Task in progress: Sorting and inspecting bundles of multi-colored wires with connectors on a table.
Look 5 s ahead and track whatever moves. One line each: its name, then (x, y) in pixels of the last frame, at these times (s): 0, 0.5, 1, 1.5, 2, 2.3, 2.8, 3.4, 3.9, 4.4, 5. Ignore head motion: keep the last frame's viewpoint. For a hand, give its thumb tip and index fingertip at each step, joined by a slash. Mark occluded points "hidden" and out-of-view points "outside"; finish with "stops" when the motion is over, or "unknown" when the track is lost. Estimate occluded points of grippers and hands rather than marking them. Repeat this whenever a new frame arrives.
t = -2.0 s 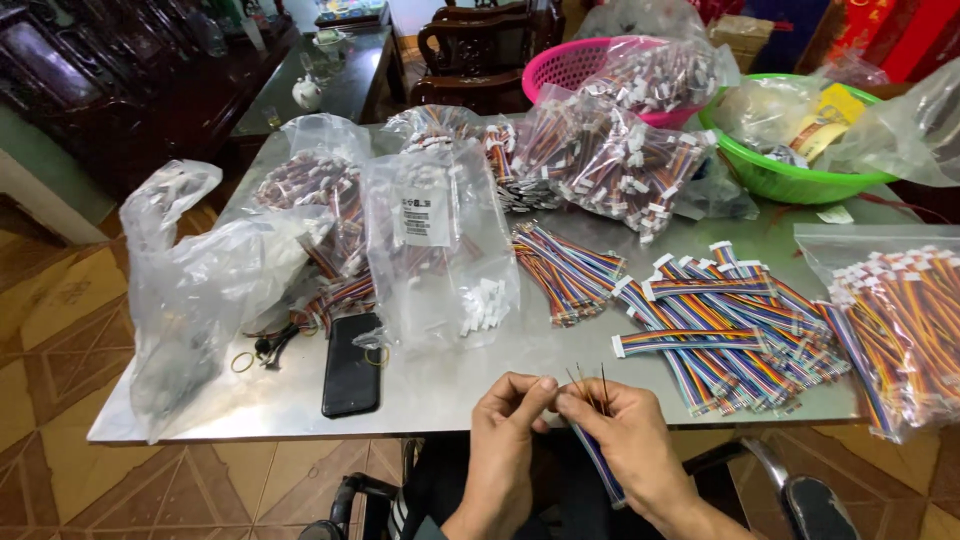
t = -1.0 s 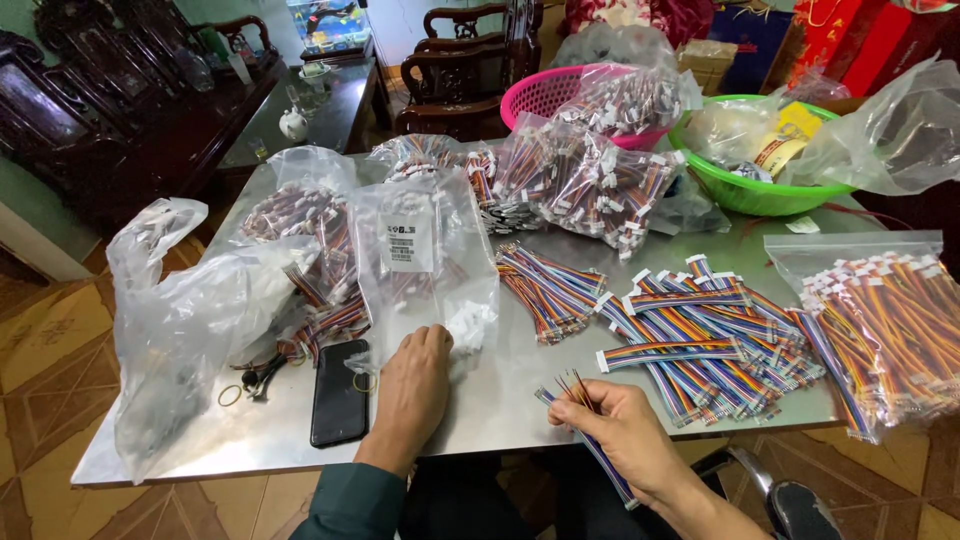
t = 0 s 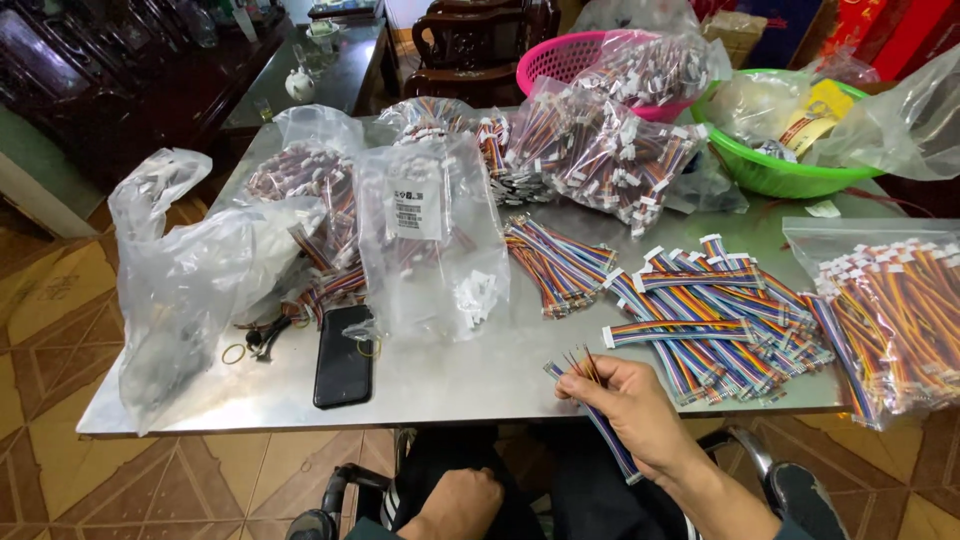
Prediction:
rainbow ribbon cable: (603, 424) (592, 368) (573, 358) (577, 357) (578, 365) (581, 368) (577, 367) (569, 370) (559, 375) (549, 378) (563, 367)
small white connector housing: (493, 458) (513, 405) (532, 354) (542, 355) (541, 361) (540, 370) (538, 364) (535, 363) (538, 366) (531, 364) (560, 289)
left hand: (481, 499)/(487, 502) (530, 512)/(540, 508) (527, 352)/(535, 337) (535, 352)/(545, 338) (538, 365)/(544, 345) (536, 374)/(544, 351) (540, 369)/(545, 351) (531, 370)/(537, 351) (536, 369)/(542, 383) (524, 363)/(523, 386) (578, 441)/(569, 448)
right hand: (561, 380)/(563, 392) (568, 373)/(574, 389) (559, 365)/(567, 384) (560, 365)/(569, 385) (562, 372)/(571, 396) (558, 373)/(565, 389) (554, 369)/(558, 390) (552, 379)/(564, 398) (544, 379)/(544, 393) (536, 382)/(542, 399) (573, 322)/(554, 329)

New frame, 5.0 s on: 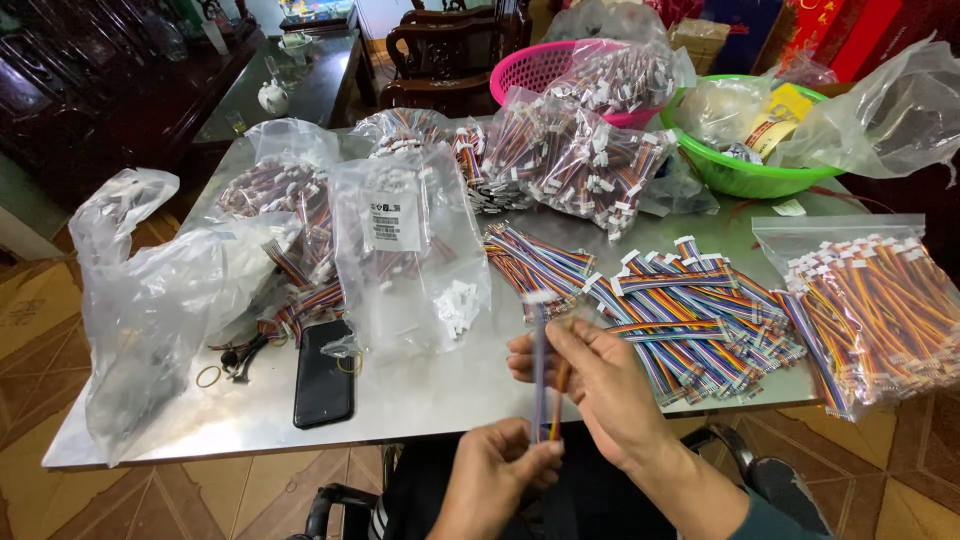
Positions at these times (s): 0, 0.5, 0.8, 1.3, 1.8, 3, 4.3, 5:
rainbow ribbon cable: (545, 375) (528, 372) (533, 386) (541, 400) (539, 467) (594, 454) (587, 460) (588, 463)
small white connector housing: (538, 297) (515, 291) (523, 307) (530, 322) hidden (525, 404) (522, 381) (529, 385)
left hand: (562, 447)/(553, 456) (541, 439)/(532, 456) (544, 459)/(536, 466) (553, 471)/(545, 484) (527, 379)/(521, 390) (529, 402)/(533, 375) (517, 386)/(517, 375) (530, 394)/(525, 383)
right hand: (551, 330)/(533, 338) (529, 402)/(540, 416) (538, 377)/(542, 387) (549, 343)/(548, 352) (520, 394)/(536, 413) (542, 378)/(546, 387) (540, 392)/(546, 406) (549, 394)/(551, 412)

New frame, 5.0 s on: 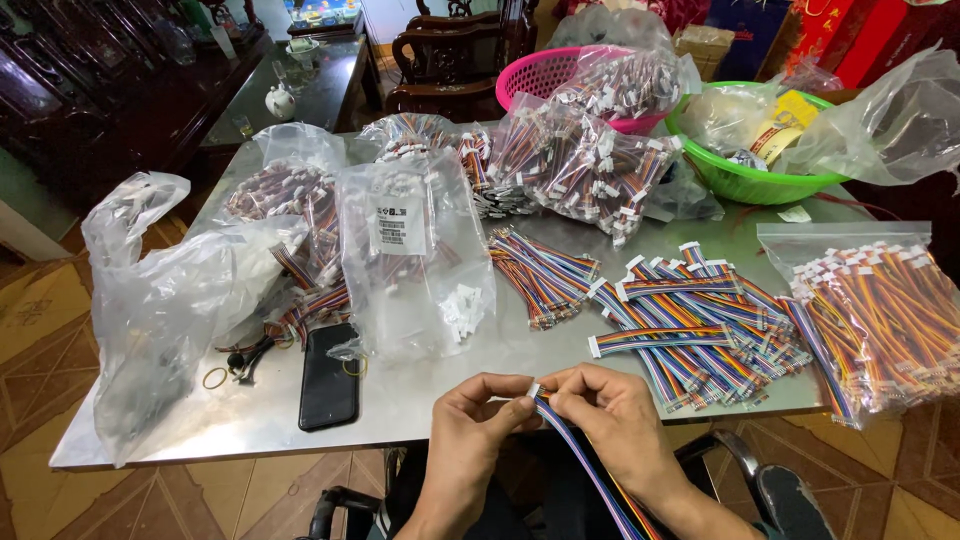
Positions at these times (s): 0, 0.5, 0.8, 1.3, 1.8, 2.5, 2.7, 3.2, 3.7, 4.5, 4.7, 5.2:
rainbow ribbon cable: (593, 468) (549, 408) (552, 408) (593, 442) (546, 406) (690, 296) stops
clear labeled plastic bag of white connectors: (415, 256) (415, 256) (415, 256) (415, 256) (415, 256) (415, 256) (419, 251) (411, 189) (405, 201) stops
rainbow ribbon cable: hidden hidden hidden hidden hidden hidden hidden hidden hidden (542, 263) (550, 266) (535, 327)
left hand: (536, 399)/(530, 387) (529, 397)/(524, 386) (531, 395)/(527, 384) (535, 395)/(534, 387) (532, 394)/(533, 385) (407, 231)/(348, 178) (391, 219)/(309, 184) (335, 162)/(327, 150) (344, 180)/(288, 161) (524, 380)/(485, 331) (522, 370)/(516, 353) (528, 375)/(532, 379)
right hand: (554, 399)/(556, 417) (545, 397)/(540, 403) (546, 395)/(548, 409) (546, 394)/(547, 410) (543, 390)/(547, 404) (621, 332)/(619, 305) (567, 414)/(561, 394) (560, 409)/(550, 386) (581, 377)/(577, 367) (574, 288)/(567, 286) (578, 285)/(575, 289) (551, 406)/(552, 402)

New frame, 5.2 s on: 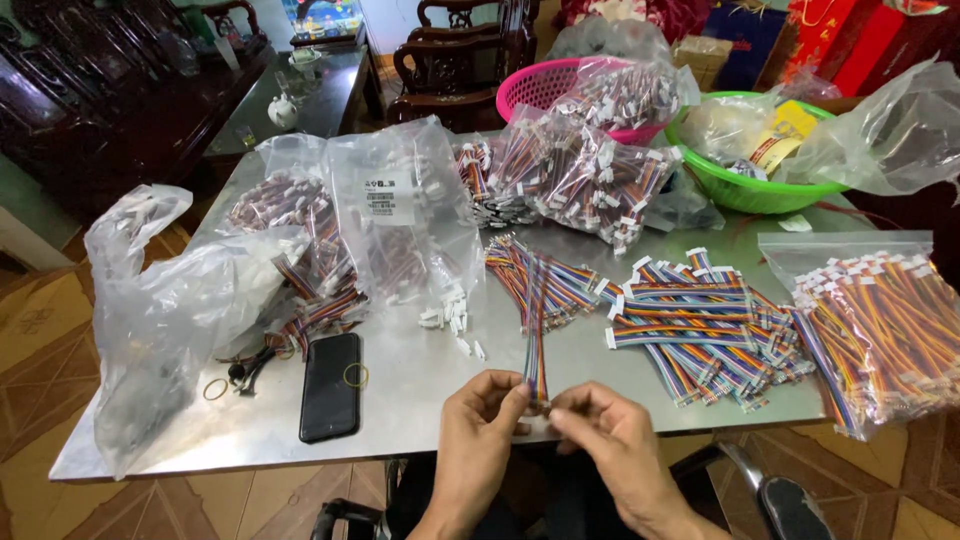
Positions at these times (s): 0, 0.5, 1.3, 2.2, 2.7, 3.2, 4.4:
rainbow ribbon cable: (535, 337) (541, 367) (573, 371) (586, 443) (576, 491) (581, 490) (607, 449)
left hand: (528, 386)/(532, 390) (541, 431)/(539, 438) (552, 445)/(554, 456) (572, 511)/(565, 518) (545, 420)/(543, 430) (552, 423)/(546, 433) (500, 353)/(468, 359)
right hand: (551, 416)/(553, 413) (540, 427)/(546, 434) (542, 429)/(535, 425) (575, 388)/(571, 385) (538, 435)/(549, 452) (546, 434)/(562, 455) (560, 400)/(564, 412)

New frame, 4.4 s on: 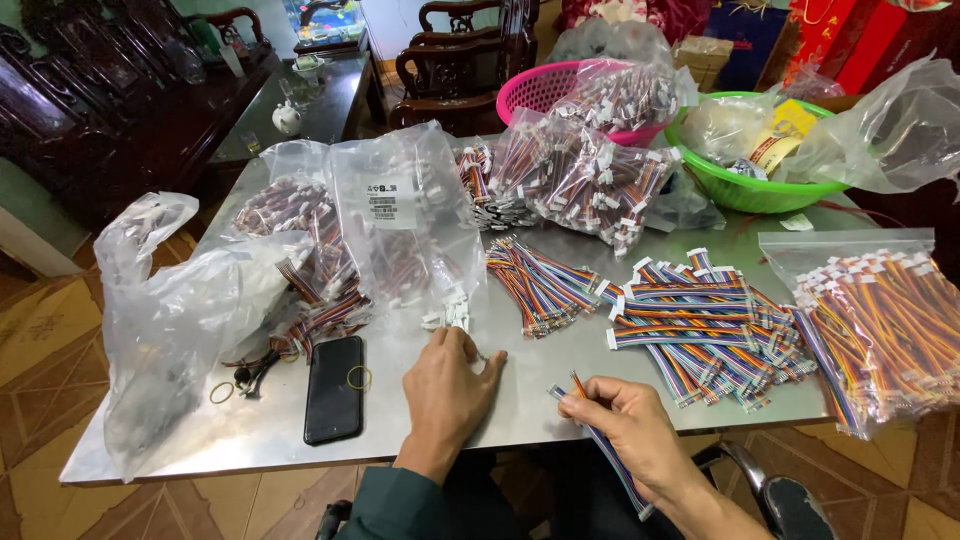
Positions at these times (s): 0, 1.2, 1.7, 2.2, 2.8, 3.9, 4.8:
rainbow ribbon cable: (609, 450) (556, 406) (562, 407) (567, 410) (565, 414) (550, 414) (582, 448)
small white connector housing: (478, 360) (534, 394) (541, 404) (543, 406) (541, 406) (538, 401) (554, 371)
left hand: (502, 355)/(470, 361) (530, 392)/(536, 386) (536, 400)/(542, 393) (540, 413)/(543, 397) (541, 414)/(543, 402) (535, 402)/(538, 418) (526, 394)/(543, 395)
right hand: (562, 401)/(566, 413) (551, 409)/(550, 423) (554, 412)/(570, 435) (557, 418)/(580, 439) (553, 413)/(554, 432) (541, 420)/(545, 437) (554, 385)/(551, 397)

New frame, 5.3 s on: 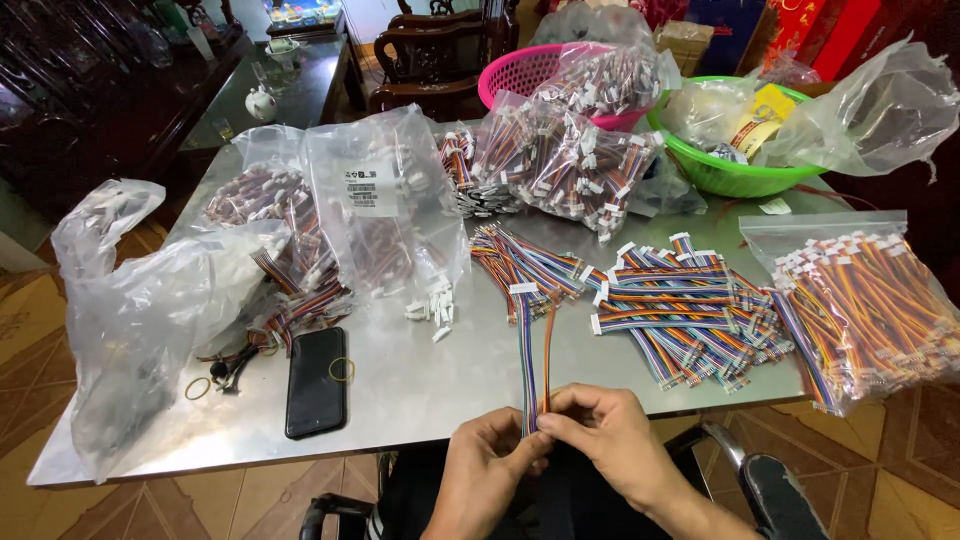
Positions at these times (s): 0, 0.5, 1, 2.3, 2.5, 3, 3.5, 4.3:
rainbow ribbon cable: (534, 364) (551, 388) (571, 441) (587, 468) (587, 468) (587, 469) (584, 467) (593, 466)
small white connector housing: (522, 288) (547, 310) (539, 355) (521, 394) (523, 394) (527, 394) (531, 393) (534, 388)
left hand: (550, 434)/(544, 445) (560, 461)/(547, 474) (546, 445)/(505, 397) (516, 389)/(518, 383) (518, 388)/(519, 385) (522, 391)/(524, 387) (535, 403)/(536, 392) (534, 396)/(532, 385)
right hand: (537, 420)/(536, 423) (554, 383)/(559, 389) (550, 379)/(557, 388) (543, 399)/(544, 412) (543, 404)/(547, 418) (544, 400)/(548, 416) (545, 404)/(545, 418) (541, 403)/(539, 411)

